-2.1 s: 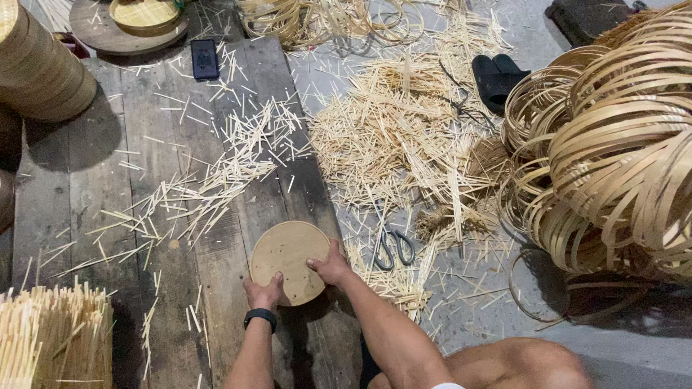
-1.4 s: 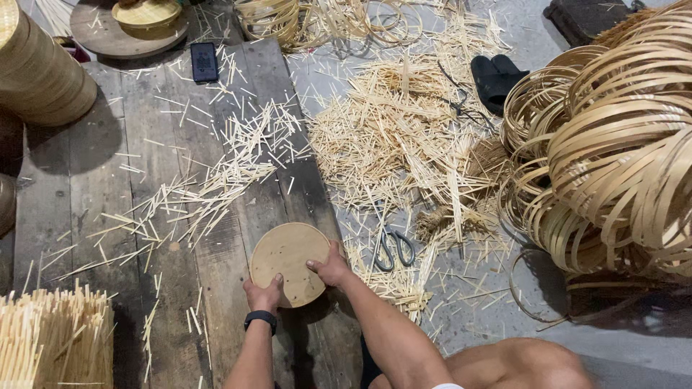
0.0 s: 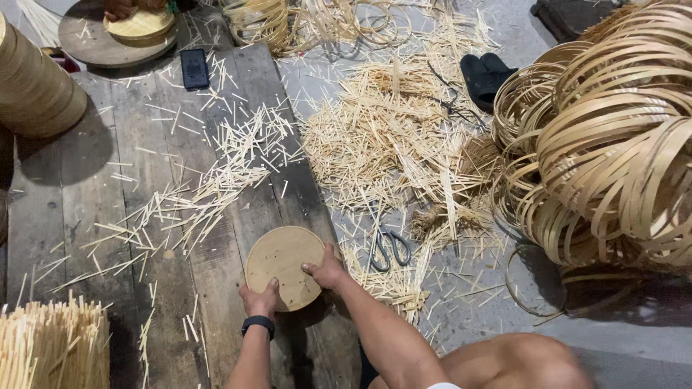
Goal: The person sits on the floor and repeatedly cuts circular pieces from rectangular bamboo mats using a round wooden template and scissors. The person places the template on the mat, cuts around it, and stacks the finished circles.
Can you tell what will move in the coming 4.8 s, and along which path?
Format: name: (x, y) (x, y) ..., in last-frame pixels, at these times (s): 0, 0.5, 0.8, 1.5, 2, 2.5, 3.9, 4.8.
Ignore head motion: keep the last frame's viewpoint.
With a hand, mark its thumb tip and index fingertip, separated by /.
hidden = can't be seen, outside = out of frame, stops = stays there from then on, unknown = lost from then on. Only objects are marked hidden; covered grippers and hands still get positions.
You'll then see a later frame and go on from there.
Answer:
round wooden template: (285, 268) (287, 268) (286, 272) (288, 283) stops
large bundle of bamboo hoops: (605, 146) (605, 146) (605, 146) outside (689, 243) (612, 240) (569, 219) (543, 221)
left hand: (275, 282)/(250, 284) (275, 280)/(247, 283) (277, 282)/(237, 295) (272, 304)/(231, 312) (266, 307)/(228, 303) (259, 314)/(216, 305) (493, 317)/(494, 280) (486, 271)/(468, 215)
right hand: (303, 266)/(326, 242) (303, 269)/(330, 248) (361, 227)/(388, 209) (626, 262)/outside (614, 242)/(655, 235) (602, 242)/(612, 208) (665, 332)/outside (574, 288)/(587, 282)

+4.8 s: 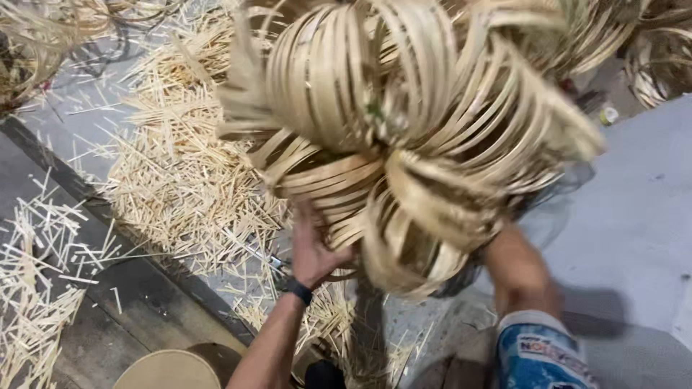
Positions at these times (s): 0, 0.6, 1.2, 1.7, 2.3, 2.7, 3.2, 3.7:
large bundle of bamboo hoops: (400, 135) (416, 131) (416, 131) (416, 131) (418, 146) (428, 142) (432, 148) (238, 255)
metal scissors: (270, 260) (270, 260) (270, 260) (296, 267) (447, 269) (451, 227) (449, 210) (356, 298)
left hand: (361, 249)/(310, 191) (379, 285)/(373, 259) (192, 359)/(184, 346) (221, 340)/(206, 315) (399, 188)/(469, 169) (384, 185)/(408, 162) (333, 232)/(372, 198) (175, 377)/(131, 365)
right hand: (482, 158)/(492, 142) (389, 182)/(389, 151) (311, 225)/(313, 226) (314, 278)/(315, 267) (430, 268)/(436, 277) (439, 222)/(431, 238) (434, 187)/(436, 204) (371, 309)/(377, 292)

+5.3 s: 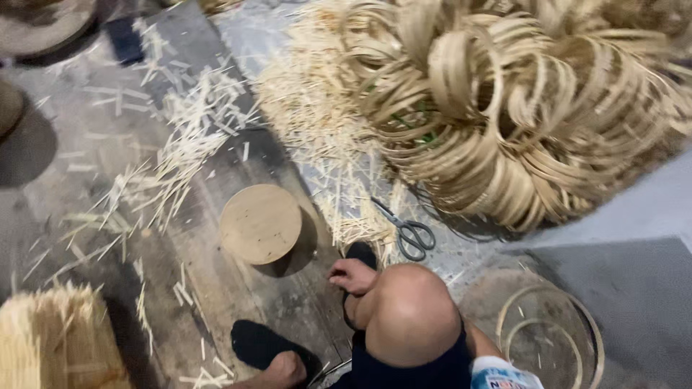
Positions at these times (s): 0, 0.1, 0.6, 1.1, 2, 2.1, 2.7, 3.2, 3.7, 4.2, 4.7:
woven bamboo mat: hidden hidden outside outside (267, 225) (265, 227) (256, 226) (257, 230) (255, 219) (253, 217) (259, 218)
single bamboo hoop: hidden hidden hidden hidden hidden hidden hidden hidden hidden (484, 48) (521, 52)
single bamboo hoop: hidden hidden hidden hidden hidden hidden hidden hidden hidden (486, 44) (531, 48)
left hand: (91, 354)/(41, 355) (85, 357)/(34, 357) outside outside (236, 262)/(199, 260) (232, 264)/(211, 264) (232, 266)/(227, 260) (231, 269)/(223, 263) (271, 273)/(273, 232) (272, 275)/(272, 232) (277, 267)/(275, 229)
right hand: (333, 279)/(331, 275) (336, 273)/(334, 270) (344, 250)/(342, 251) (344, 246)/(342, 248) (320, 206)/(322, 195) (319, 206)/(320, 197) (292, 238)/(300, 213) (293, 241)/(301, 216) (290, 238)/(297, 213) (469, 98)/(474, 92) (529, 81)/(526, 79)

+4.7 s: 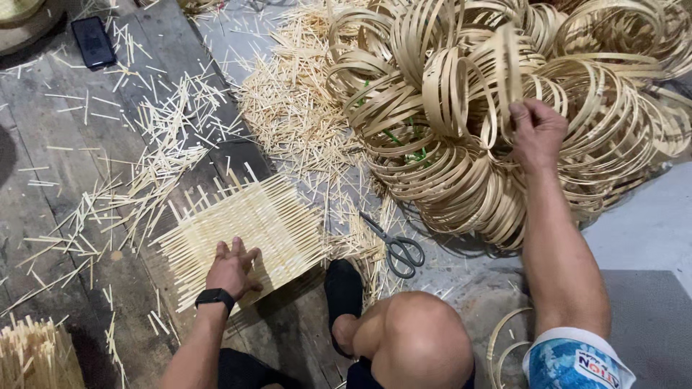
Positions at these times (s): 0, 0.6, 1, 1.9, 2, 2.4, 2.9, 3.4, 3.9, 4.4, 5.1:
woven bamboo mat: (240, 240) (231, 254) (231, 254) (231, 254) (231, 254) (231, 254) (231, 254) (231, 254) (231, 254) (229, 223) (223, 234)
single bamboo hoop: (503, 78) (339, 163) (221, 214) (239, 257) (239, 257) (244, 249) (250, 247) (253, 247) (256, 249) (255, 237) (247, 243)
single bamboo hoop: (514, 76) (419, 175) (482, 125) (431, 148) (431, 148) (431, 148) (431, 148) (431, 148) (431, 148) hidden hidden
left hand: (260, 289)/(257, 249) (339, 206)/(331, 184) (220, 217)/(238, 216) (152, 251)/(166, 271) (154, 251)/(167, 271) (186, 263)/(184, 261) (208, 268)/(200, 265) (214, 268)/(205, 268) (215, 269)/(209, 267) (223, 212)/(219, 205) (219, 206)/(221, 213)
right hand: (510, 105)/(508, 104) (384, 210)/(383, 215) (482, 157)/(486, 156) (251, 185)/(280, 203) (252, 186)/(277, 206) (279, 217)/(282, 210) (285, 219)/(286, 211) (285, 217)/(286, 210) (288, 218)/(290, 213) (253, 291)/(230, 258) (232, 200)/(235, 203)

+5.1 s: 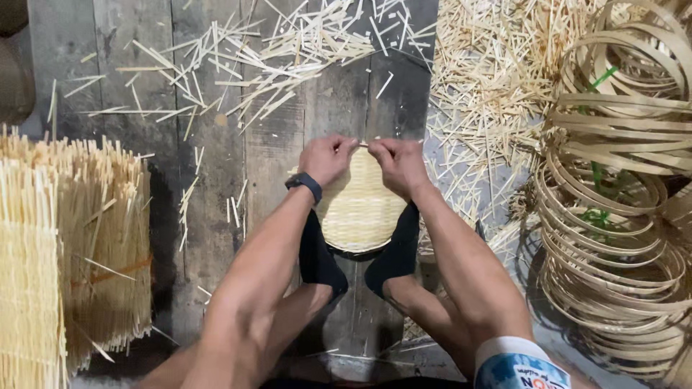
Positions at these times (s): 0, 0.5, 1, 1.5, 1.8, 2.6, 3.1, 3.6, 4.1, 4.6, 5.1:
round wooden template: hidden hidden hidden (370, 176) (358, 185) (364, 194) (372, 197) (372, 201) (376, 204) (370, 198) (369, 205)
metal scissors: (480, 231) (480, 231) (476, 240) (473, 248) (472, 249) (410, 217) (423, 204) (426, 190) (419, 180) (414, 175) (421, 182)
woven bamboo mat: (359, 202) (359, 199) (359, 202) (403, 216) (381, 207) (369, 199) (380, 205) (378, 210) (378, 210) (373, 201) (372, 204)
single bamboo hoop: (359, 200) (358, 199) (359, 199) (370, 184) (360, 189) (360, 196) (371, 199) (370, 203) (371, 206) (368, 200) (366, 205)
left hand: (353, 142)/(348, 146) (349, 141)/(341, 150) (344, 143)/(337, 148) (352, 232)/(360, 218) (368, 217)/(333, 184) (352, 212)/(372, 165) (392, 212)/(339, 168) (384, 221)/(350, 161) (372, 233)/(372, 165) (392, 216)/(357, 168) (375, 238)/(374, 174)
right hand: (372, 147)/(372, 151) (382, 146)/(378, 163) (394, 142)/(396, 152) (486, 283)/(501, 276) (479, 288)/(493, 270) (408, 223)/(411, 235) (431, 218)/(450, 215) (434, 200)/(451, 194) (432, 197)/(454, 184) stops

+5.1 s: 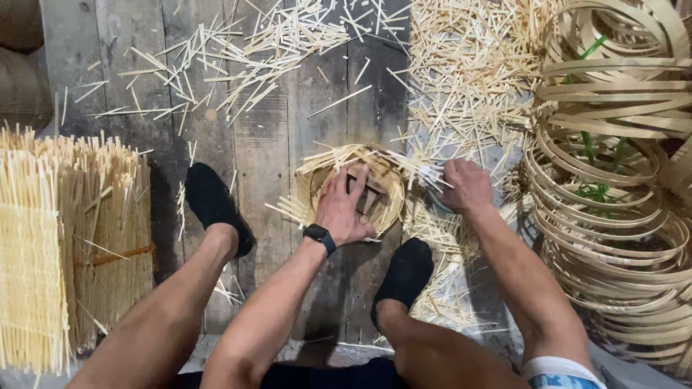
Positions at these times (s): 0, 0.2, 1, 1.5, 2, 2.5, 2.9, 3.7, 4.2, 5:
round wooden template: (361, 193) (362, 195) (360, 192) (358, 195) (357, 192) (353, 197) (358, 197) (354, 207) (364, 213) (369, 193)
metal scissors: (425, 172) (404, 165) (410, 167) (412, 172) (420, 173) (422, 181) (418, 178) (455, 186) (463, 190) (463, 190)
woven bamboo mat: (357, 192) (356, 195) (358, 192) (356, 194) (355, 192) (352, 197) (356, 197) (356, 207) (365, 213) (369, 198)
single bamboo hoop: (358, 193) (358, 196) (358, 194) (356, 195) (355, 192) (352, 197) (356, 197) (356, 207) (365, 213) (369, 198)
left hand: (368, 227)/(365, 163) (362, 232)/(369, 170) (378, 221)/(365, 176) (369, 228)/(380, 178) (381, 213)/(360, 163) (368, 232)/(377, 180) (360, 215)/(374, 171) (350, 171)/(340, 158) (365, 162)/(362, 158) (330, 205)/(336, 200)
right hand: (432, 185)/(451, 173) (423, 184)/(437, 164) (424, 184)/(444, 177) (430, 182)/(436, 170) (432, 179)/(437, 167) (431, 180)/(437, 164) (422, 187)/(435, 159) (444, 208)/(468, 194) (405, 196)/(407, 199) (411, 222)/(409, 227)

